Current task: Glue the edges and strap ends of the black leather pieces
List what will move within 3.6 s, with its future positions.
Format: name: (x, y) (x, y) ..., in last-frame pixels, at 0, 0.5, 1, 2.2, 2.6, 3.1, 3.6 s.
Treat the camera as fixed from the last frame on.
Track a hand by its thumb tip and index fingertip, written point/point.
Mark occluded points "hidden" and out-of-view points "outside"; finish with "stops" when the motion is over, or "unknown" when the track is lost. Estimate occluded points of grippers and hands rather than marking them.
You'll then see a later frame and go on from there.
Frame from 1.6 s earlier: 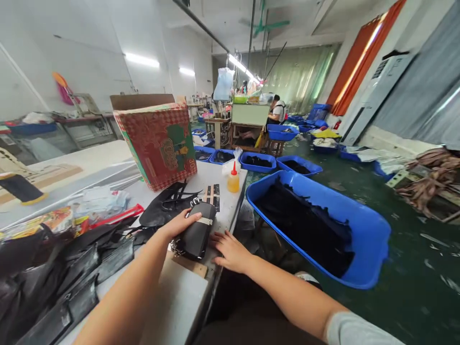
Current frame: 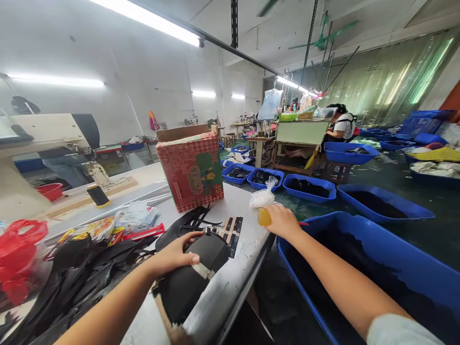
stack of black leather pieces with metal rings: (193, 271) (243, 228) (238, 225) (236, 238) stops
yellow glue bottle with red nozzle: (272, 218) (335, 247) (310, 247) (274, 247) (256, 259) (219, 278) (228, 281)
black leather piece with tape label: hidden hidden hidden (188, 269) outside outside outside
left hand: (201, 255)/(204, 233) (232, 244)/(251, 220) (222, 243)/(223, 228) (191, 262)/(168, 251) outside outside outside
right hand: (266, 223)/(263, 211) (339, 232)/(328, 231) (324, 232)/(306, 229) (291, 248)/(266, 235) (253, 271)/(241, 255) (197, 305)/(200, 278) (199, 307)/(208, 276)

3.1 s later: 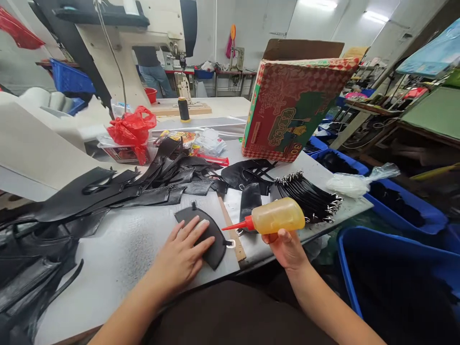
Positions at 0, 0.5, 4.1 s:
yellow glue bottle with red nozzle: (276, 218) (276, 222) (281, 240)
left hand: (203, 251)/(213, 238) (214, 255)/(218, 241) (209, 237)/(204, 218)
right hand: (279, 227)/(272, 209) (271, 228)/(275, 211) (282, 249)/(274, 230)

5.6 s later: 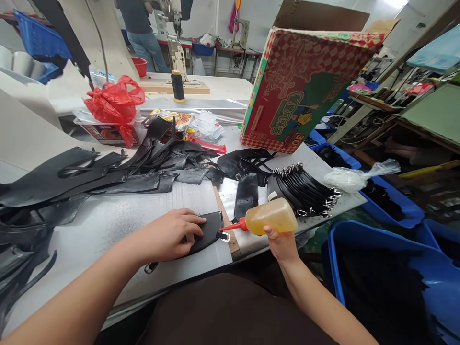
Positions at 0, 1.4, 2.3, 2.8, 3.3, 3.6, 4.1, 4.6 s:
yellow glue bottle with red nozzle: (269, 218) (265, 241) (264, 217) (342, 222) (375, 232) (408, 244) (374, 239) (375, 236)
black leather piece with tape label: (193, 237) (191, 237) (190, 236) (184, 232) (240, 161) (259, 179) (143, 246) (99, 251)
left hand: (185, 238)/(202, 242) (185, 241)/(202, 242) (182, 243)/(203, 240) (201, 224)/(206, 210) (260, 144)/(248, 141) (277, 158)/(264, 152) (146, 230)/(134, 218) (74, 235)/(58, 223)
right hand: (263, 225)/(264, 212) (256, 254)/(260, 226) (254, 227)/(272, 203) (372, 227)/(328, 208) (407, 241)/(361, 218) (451, 259)/(390, 228) (411, 253)/(359, 226) (411, 249)/(352, 220)

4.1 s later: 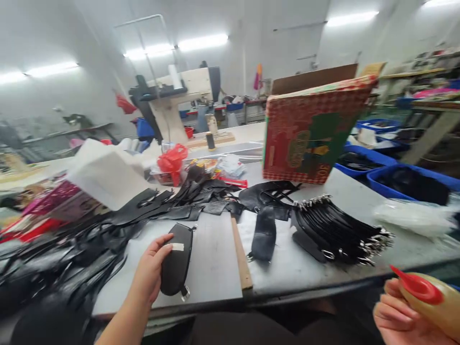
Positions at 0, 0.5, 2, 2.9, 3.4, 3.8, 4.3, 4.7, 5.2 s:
yellow glue bottle with red nozzle: (435, 302) (419, 293) (380, 284) (278, 252) (271, 245) (270, 244) (281, 255) (282, 258) (280, 278)
black leather piece with tape label: (176, 259) (152, 258) (156, 253) stops
plain black leather piece with rings: (264, 235) (264, 235) (185, 218) (213, 251) stops
left hand: (177, 244)/(172, 236) (143, 242)/(137, 234) (207, 190)/(213, 191) (219, 273)/(225, 262) (219, 276)/(224, 263) unknown
right hand: outside/(415, 281) (459, 316)/(393, 268) (413, 302)/(373, 270) (267, 263)/(278, 246) (260, 256)/(270, 241) (262, 253)/(270, 240) (273, 264)/(279, 245) (273, 266)/(274, 253) (271, 289)/(276, 271)

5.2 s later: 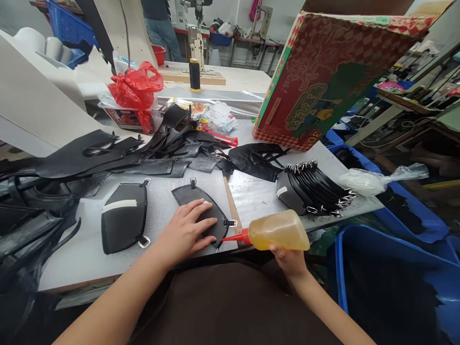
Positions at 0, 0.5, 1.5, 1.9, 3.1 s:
yellow glue bottle with red nozzle: (277, 232) (279, 232) (282, 203) (262, 193) (274, 215)
plain black leather piece with rings: (203, 211) (203, 211) (192, 227) stops
left hand: (212, 235)/(215, 222) (212, 235)/(215, 222) (190, 234)/(204, 238) (198, 239)/(203, 241) (199, 239)/(202, 241)
right hand: (269, 242)/(271, 226) (269, 242)/(275, 221) (277, 210)/(274, 199) (253, 201)/(260, 189) (262, 226)/(267, 208)

